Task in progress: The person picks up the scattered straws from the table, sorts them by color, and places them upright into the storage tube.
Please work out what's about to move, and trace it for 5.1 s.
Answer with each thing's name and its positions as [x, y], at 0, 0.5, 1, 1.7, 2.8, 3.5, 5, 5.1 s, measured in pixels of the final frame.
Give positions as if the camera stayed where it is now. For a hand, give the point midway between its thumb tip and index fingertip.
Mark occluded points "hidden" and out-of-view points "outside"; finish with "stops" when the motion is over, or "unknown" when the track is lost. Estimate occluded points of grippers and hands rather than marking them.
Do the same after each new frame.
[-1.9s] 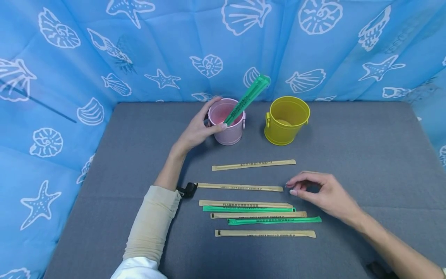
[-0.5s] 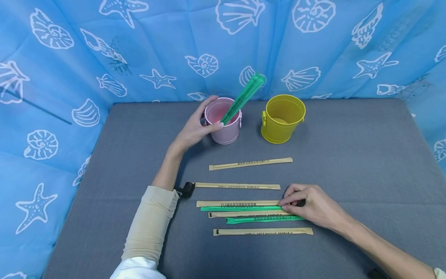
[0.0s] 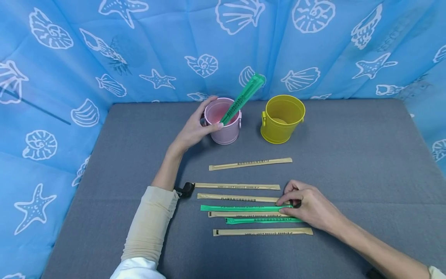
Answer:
green wrapped straw: [246, 208] [246, 210] [246, 203] [258, 178] [273, 118] [267, 94] [247, 100] [246, 100]
right hand: [283, 210] [283, 208] [286, 201] [298, 176] [322, 111] [307, 81] [263, 77] [263, 78]

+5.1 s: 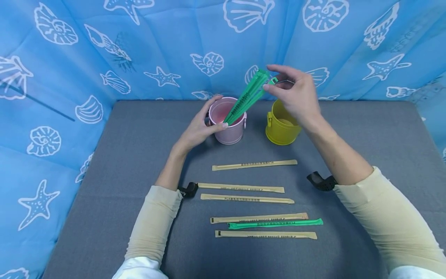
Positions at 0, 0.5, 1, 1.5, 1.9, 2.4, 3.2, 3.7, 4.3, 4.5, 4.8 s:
tan paper-wrapped straw: [266, 234] [266, 234] [266, 234] [266, 234] [266, 234] [266, 234] [266, 234] [266, 234] [266, 234] [271, 250] [270, 250]
right hand: [270, 77] [277, 84] [285, 99] [294, 122] [303, 141] [310, 165] [315, 201] [319, 222] [315, 223] [314, 220] [315, 214]

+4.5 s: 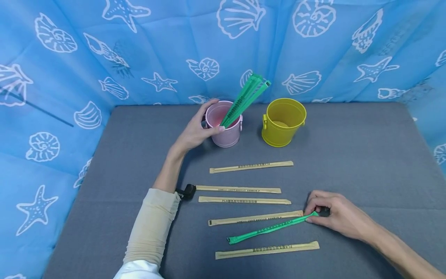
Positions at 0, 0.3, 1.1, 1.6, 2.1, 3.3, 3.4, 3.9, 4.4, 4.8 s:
green wrapped straw: [273, 228] [275, 227] [268, 199] [270, 174] [264, 146] [256, 105] [255, 104] [248, 104] [244, 103] [240, 101]
right hand: [310, 219] [310, 213] [305, 183] [309, 161] [306, 138] [289, 92] [286, 91] [272, 88] [263, 85] [255, 84]

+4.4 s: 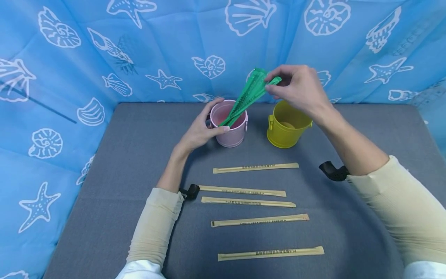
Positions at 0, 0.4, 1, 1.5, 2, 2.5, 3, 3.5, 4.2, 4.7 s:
tan paper-wrapped straw: [256, 167] [256, 167] [256, 167] [256, 167] [256, 167] [256, 167] [256, 167] [256, 167] [256, 169] [256, 184]
left hand: [229, 113] [229, 114] [230, 113] [231, 113] [225, 116] [212, 129] [214, 150] [220, 164] [229, 171] [228, 172]
right hand: [271, 85] [262, 83] [271, 80] [279, 92] [293, 98] [311, 102] [315, 107] [310, 109] [306, 112] [306, 112]

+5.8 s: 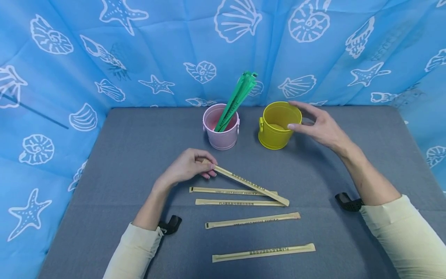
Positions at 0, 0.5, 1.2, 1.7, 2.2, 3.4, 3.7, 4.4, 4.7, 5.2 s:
tan paper-wrapped straw: [246, 182] [243, 175] [242, 155] [238, 132] [240, 117] [258, 115] [262, 118] stops
left hand: [220, 166] [218, 160] [214, 146] [209, 126] [216, 111] [243, 107] [251, 107] [260, 110] [253, 108] [239, 116]

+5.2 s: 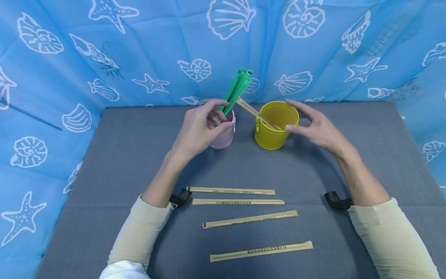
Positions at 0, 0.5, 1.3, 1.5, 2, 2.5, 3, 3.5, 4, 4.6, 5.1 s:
tan paper-wrapped straw: [231, 191] [231, 191] [231, 191] [231, 191] [231, 191] [231, 191] [230, 192] [230, 191] [229, 182] [226, 185] [230, 178]
left hand: [235, 115] [225, 129] [205, 158] [203, 163] [201, 172] [200, 184] [201, 189] [202, 190] [200, 184] [202, 175] [203, 169]

